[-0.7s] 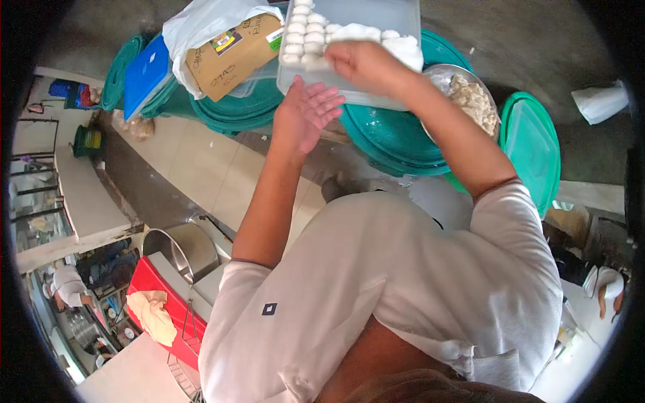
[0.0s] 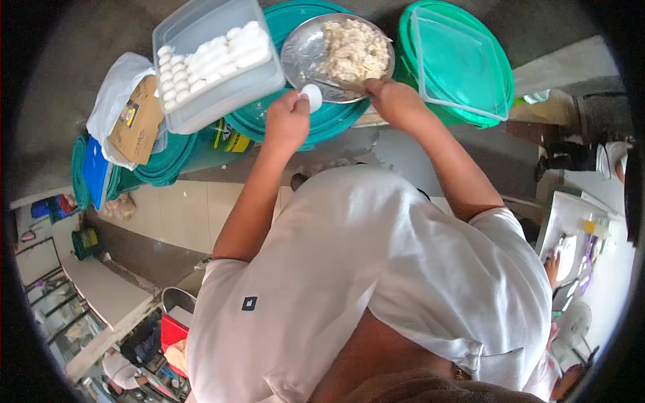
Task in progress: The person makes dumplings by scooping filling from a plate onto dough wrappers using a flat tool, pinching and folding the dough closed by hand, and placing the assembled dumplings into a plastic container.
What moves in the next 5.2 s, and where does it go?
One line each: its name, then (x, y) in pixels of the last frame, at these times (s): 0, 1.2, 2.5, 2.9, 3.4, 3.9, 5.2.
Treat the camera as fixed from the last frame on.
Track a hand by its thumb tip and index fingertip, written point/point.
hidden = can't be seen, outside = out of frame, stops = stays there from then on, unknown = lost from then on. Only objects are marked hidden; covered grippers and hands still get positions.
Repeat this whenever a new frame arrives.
white dough wrapper: (311, 98) (308, 122) (310, 112) (308, 110) (303, 108) (299, 109) (322, 93)
flat metal spatula: (353, 87) (364, 80) (355, 101) (347, 106) (348, 96) (329, 111) hidden
left hand: (308, 98)/(305, 101) (297, 101)/(302, 102) (291, 88)/(297, 85) (288, 89)/(294, 85) (283, 87)/(287, 82) (279, 90)/(287, 87) (303, 78)/(317, 76)
right hand: (374, 99)/(372, 90) (405, 96)/(396, 89) (390, 111)/(381, 108) (392, 124)/(378, 116) (380, 105)/(369, 98) (377, 129)/(364, 118) (343, 107)/(344, 101)

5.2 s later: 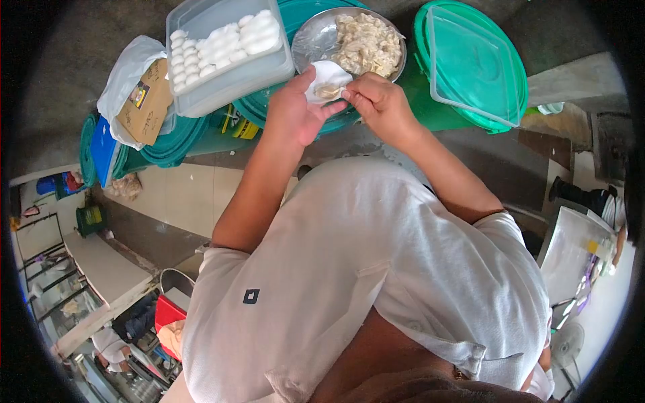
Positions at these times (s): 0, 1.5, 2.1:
white dough wrapper: (328, 83) (336, 96) (337, 101)
left hand: (309, 67)/(323, 66) (336, 92)/(342, 91) (339, 99)/(343, 96)

